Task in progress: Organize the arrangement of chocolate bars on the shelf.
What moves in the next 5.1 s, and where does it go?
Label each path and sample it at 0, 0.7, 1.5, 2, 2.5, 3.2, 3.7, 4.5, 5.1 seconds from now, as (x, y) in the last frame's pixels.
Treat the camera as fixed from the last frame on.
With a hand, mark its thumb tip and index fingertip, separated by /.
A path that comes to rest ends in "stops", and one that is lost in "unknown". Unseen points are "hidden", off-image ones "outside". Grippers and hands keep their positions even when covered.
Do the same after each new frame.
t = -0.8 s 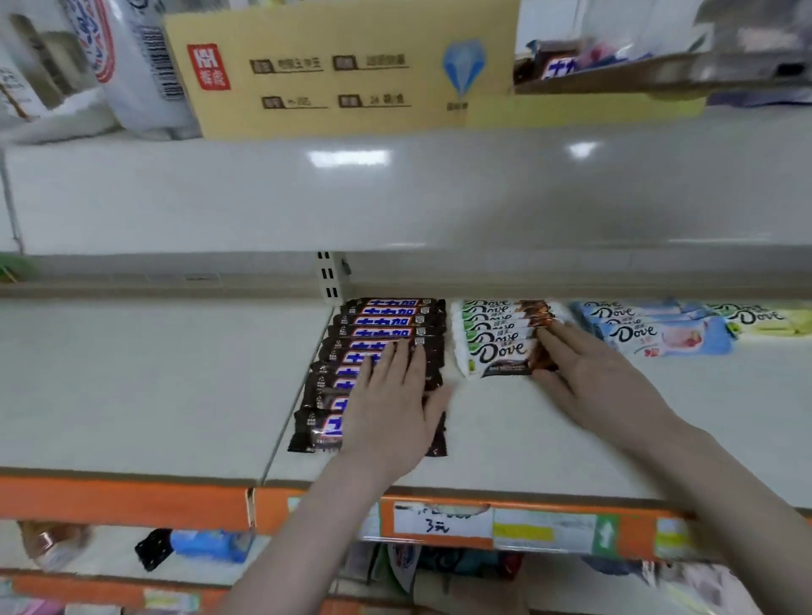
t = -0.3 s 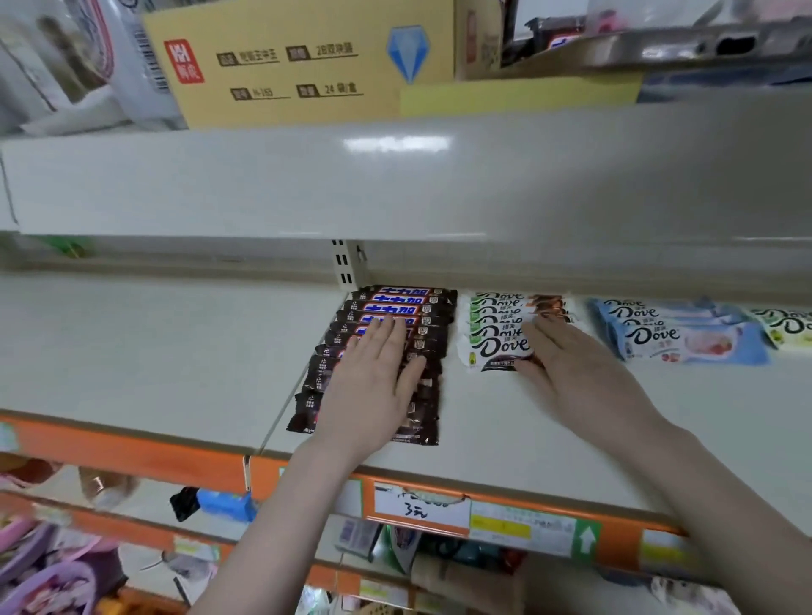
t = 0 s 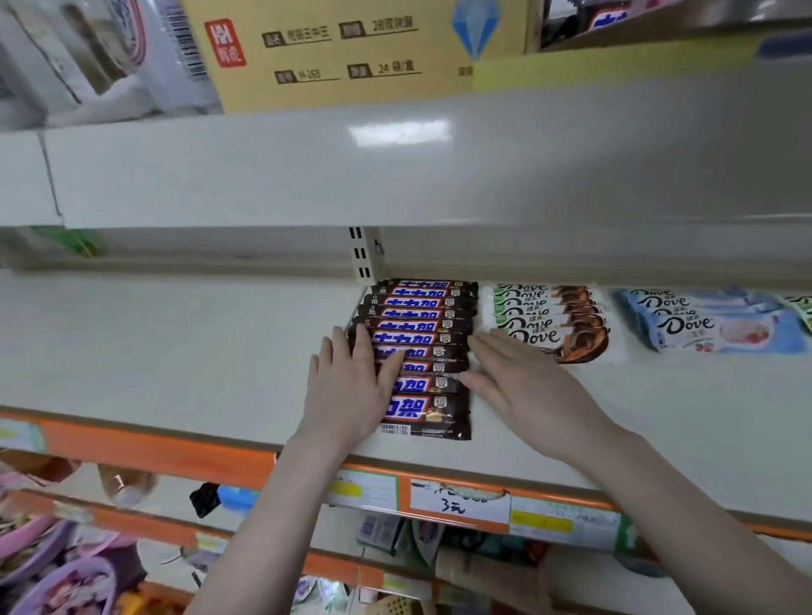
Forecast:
left hand: (395, 355)/(368, 320) (407, 339)/(371, 306) (531, 348)/(513, 296) (532, 351)/(511, 290) (529, 350)/(508, 295) (669, 385)/(634, 319) outside outside outside
right hand: (458, 372)/(459, 328) (484, 365)/(486, 319) (580, 356)/(589, 317) (565, 326)/(550, 309) (575, 347)/(575, 297) outside outside outside outside

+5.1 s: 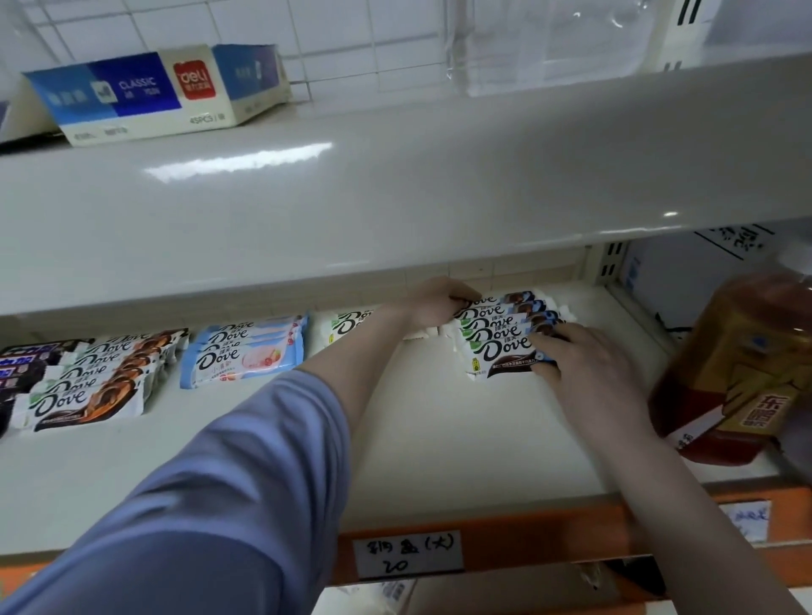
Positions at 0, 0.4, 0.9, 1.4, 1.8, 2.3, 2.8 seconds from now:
left hand: (462, 297)/(483, 299) (465, 301)/(475, 289) (451, 303)/(452, 306) (475, 367)/(462, 334) (482, 365)/(455, 319) (478, 357)/(454, 314) (486, 356)/(454, 312)
right hand: (537, 364)/(533, 334) (537, 364)/(533, 334) (533, 350)/(557, 310) (543, 347)/(558, 317) (537, 340)/(542, 302) (529, 337)/(528, 313) (537, 333)/(533, 302)

